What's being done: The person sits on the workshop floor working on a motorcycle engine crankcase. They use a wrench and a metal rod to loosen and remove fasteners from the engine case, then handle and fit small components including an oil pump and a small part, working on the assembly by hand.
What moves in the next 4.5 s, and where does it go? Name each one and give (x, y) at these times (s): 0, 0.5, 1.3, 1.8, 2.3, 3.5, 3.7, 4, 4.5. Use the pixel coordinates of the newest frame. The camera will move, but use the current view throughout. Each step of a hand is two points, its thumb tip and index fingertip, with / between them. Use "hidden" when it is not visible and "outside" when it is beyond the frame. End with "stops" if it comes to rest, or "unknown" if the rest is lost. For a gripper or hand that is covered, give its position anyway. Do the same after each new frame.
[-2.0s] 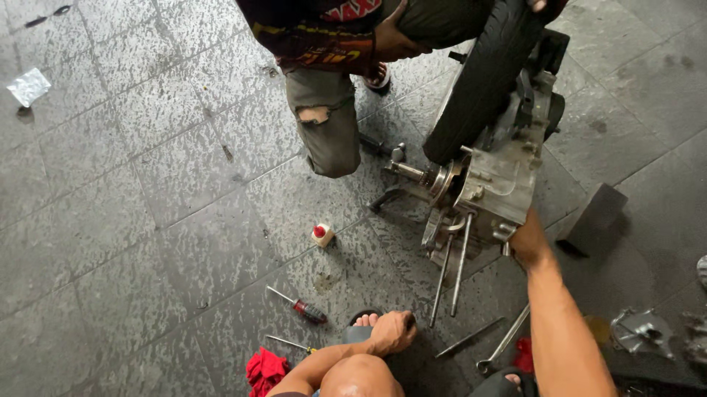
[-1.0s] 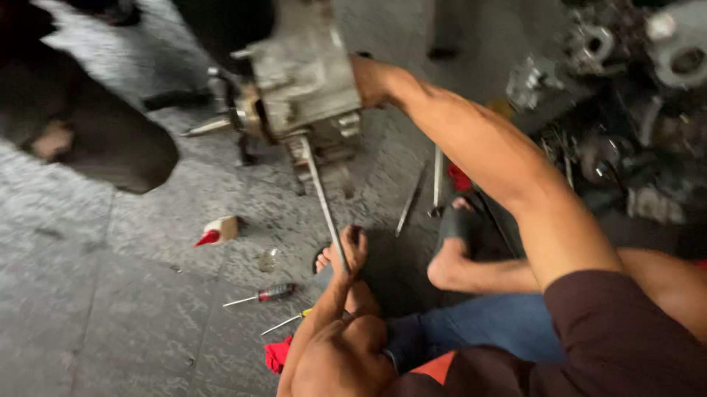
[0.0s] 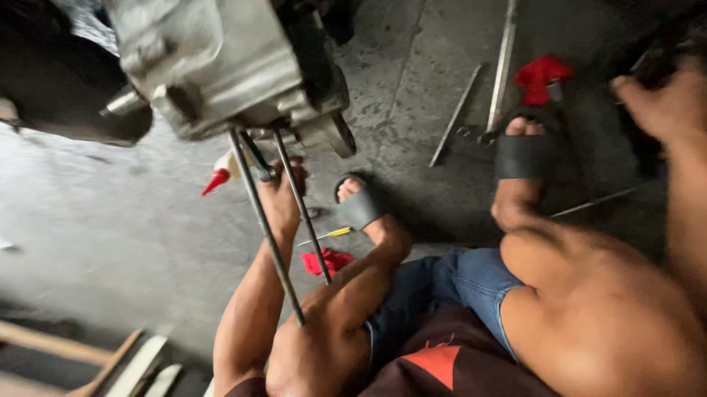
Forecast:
steel crankshaft with connecting rod: (128, 103) (128, 103) (128, 103) (128, 103) (128, 103) (128, 103) (128, 103) (111, 91) (136, 89)
left hand: (290, 163)/(296, 165) (245, 240)/(262, 228) (256, 283)/(272, 300) (252, 289)/(269, 307) (217, 295)/(221, 272) (216, 200)/(243, 219) (247, 171)/(273, 191) (276, 116)/(297, 116) (284, 115)/(300, 102)
right hand: (611, 87)/(663, 62) (475, 109)/(481, 80) (262, 149)/(262, 142) (272, 151)/(248, 117) (376, 109)/(369, 110) (367, 58)/(359, 38) (405, 61)/(396, 42) (399, 113)/(392, 99) (303, 113)/(315, 81)

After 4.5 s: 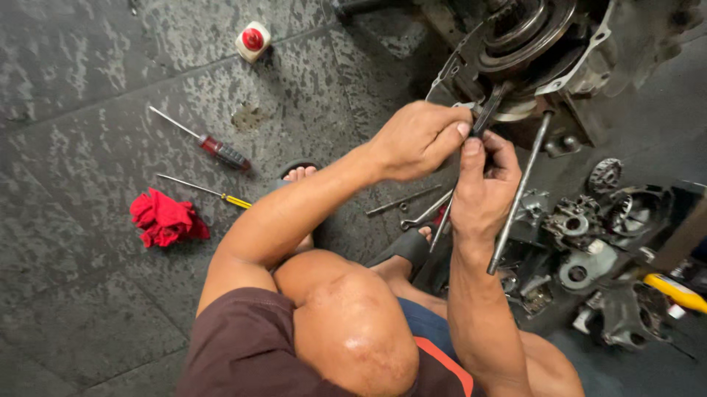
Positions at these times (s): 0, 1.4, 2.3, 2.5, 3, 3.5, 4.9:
steel crankshaft with connecting rod: (525, 35) (530, 32) (528, 13) (536, 4) (527, 21) (525, 24) (521, 32)
left hand: (464, 131)/(463, 132) (505, 91)/(473, 88) (508, 61)/(494, 62) (509, 57)/(498, 52) outside (498, 2)/outside (485, 36)/(474, 28)
right hand: (468, 143)/(473, 133) (501, 102)/(494, 99) (492, 86)/(517, 68) (500, 75)/(515, 61) (491, 88)/(509, 70) (482, 121)/(505, 100) (488, 134)/(493, 134)

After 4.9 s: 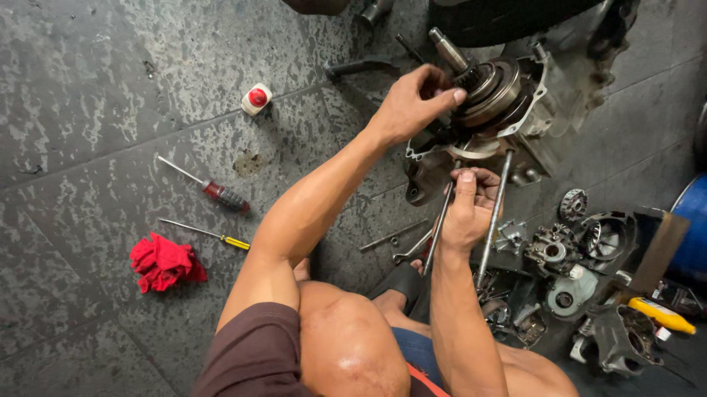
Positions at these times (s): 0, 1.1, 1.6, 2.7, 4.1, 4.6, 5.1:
left hand: (458, 97)/(448, 91) (459, 134)/(458, 130) (454, 132)/(459, 130) (482, 69)/(476, 54) (443, 128)/(437, 128) (456, 134)/(454, 133) (476, 58)/(478, 42)
right hand: (468, 174)/(473, 174) (462, 159)/(467, 149) (455, 166)/(463, 143) (455, 162)/(480, 131) (463, 170)/(468, 159) (456, 167)/(481, 139) (459, 167)/(485, 136)

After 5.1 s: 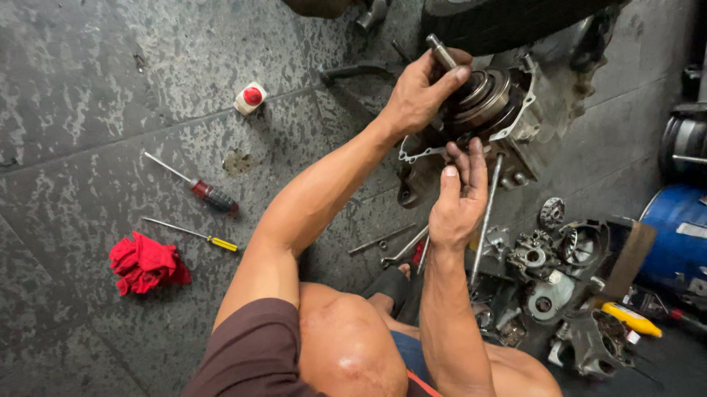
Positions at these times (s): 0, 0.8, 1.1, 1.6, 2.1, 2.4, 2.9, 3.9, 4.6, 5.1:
left hand: (469, 67)/(471, 52) (466, 81)/(450, 80) (448, 93)/(435, 99) (471, 146)/(457, 147) (467, 165)/(446, 167) (480, 134)/(459, 137) (477, 143)/(457, 144) (473, 136)/(452, 140) (464, 144)/(442, 149) (471, 176)/(445, 177)
right hand: (451, 170)/(476, 141) (458, 177)/(466, 171) (461, 155)/(472, 148) (467, 154)/(470, 145) (463, 176)/(468, 164) (468, 148)/(474, 134) (460, 159)/(471, 142) (458, 155)/(459, 141) (456, 167)/(456, 154) (468, 188)/(461, 181)

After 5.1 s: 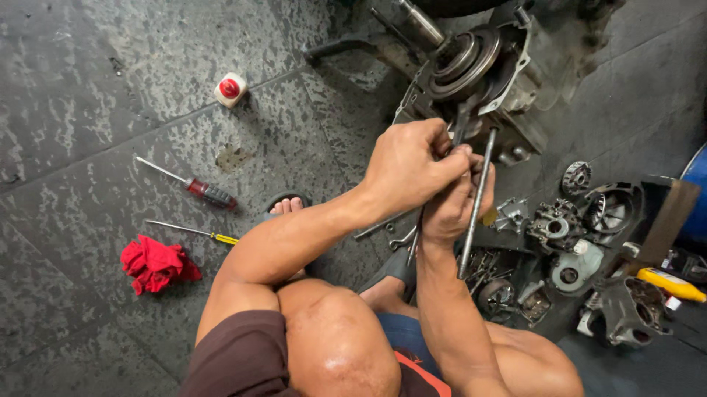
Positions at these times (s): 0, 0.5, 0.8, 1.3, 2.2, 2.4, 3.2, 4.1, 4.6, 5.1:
left hand: (465, 151)/(439, 154) (450, 156)/(431, 159) (434, 158)/(421, 152) (431, 157)/(422, 149) (349, 161)/(341, 168) (332, 188)/(319, 197) (314, 189)/(310, 202) (408, 225)/(406, 199) (259, 141)/(292, 141) (193, 36)/(198, 52)
right hand: (467, 163)/(459, 156) (458, 172)/(454, 163) (495, 184)/(492, 181) (661, 265)/(653, 257) (563, 290)/(562, 273) (483, 304)/(483, 273) (480, 330)/(467, 341) (441, 355)/(434, 311) (441, 361)/(444, 332) (458, 366)/(459, 347)

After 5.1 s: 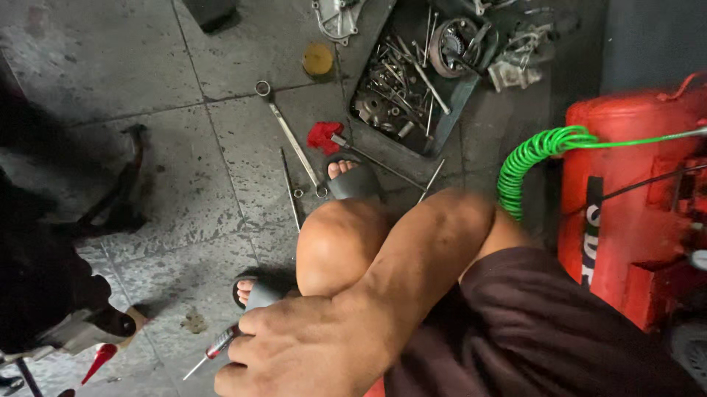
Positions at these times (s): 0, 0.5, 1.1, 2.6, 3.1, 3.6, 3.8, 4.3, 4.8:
round metal variator ramp plate: hidden hidden hidden (267, 107) (239, 111) (239, 111) (239, 111) (236, 103) (262, 139)
small dark metal part: (470, 55) (470, 55) (470, 55) (470, 55) (438, 23) outside outside (396, 59) (309, 94)
left hand: (35, 384)/(67, 359) outside (201, 334)/(214, 342) (280, 231)/(270, 227) (254, 231)/(245, 229) (267, 217)/(257, 217) (267, 185)/(259, 185) (229, 98)/(191, 92) (248, 137)/(239, 118)
right hand: outside/(262, 377) (332, 88)/(330, 80) (330, 182)/(329, 179) (280, 111)/(271, 94) unknown

